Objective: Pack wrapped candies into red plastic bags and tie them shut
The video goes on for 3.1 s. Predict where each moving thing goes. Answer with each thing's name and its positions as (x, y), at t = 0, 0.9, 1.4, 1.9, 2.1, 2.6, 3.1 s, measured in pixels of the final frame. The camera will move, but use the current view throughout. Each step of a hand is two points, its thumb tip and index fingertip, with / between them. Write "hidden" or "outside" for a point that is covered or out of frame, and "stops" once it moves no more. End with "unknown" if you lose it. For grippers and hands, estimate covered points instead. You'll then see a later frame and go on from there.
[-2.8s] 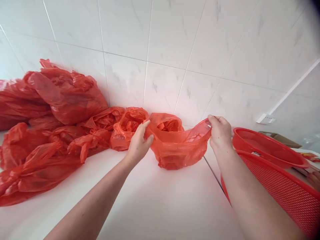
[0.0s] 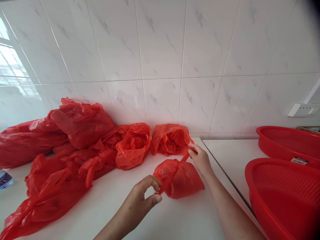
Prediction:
small red plastic bag of candies: (179, 179) (175, 180) (178, 181) (181, 183) (181, 182) (178, 194) (178, 196)
left hand: (160, 202)/(160, 192) (172, 177)/(172, 178) (174, 185)/(170, 164) (171, 184)/(176, 175) (168, 178)/(173, 174) (167, 169)/(168, 173) (171, 179)/(172, 181)
right hand: (190, 151)/(190, 145) (175, 174)/(175, 174) (187, 160)/(176, 163) (187, 160)/(185, 162) (190, 157)/(188, 159) (172, 176)/(166, 170) (175, 174)/(173, 174)

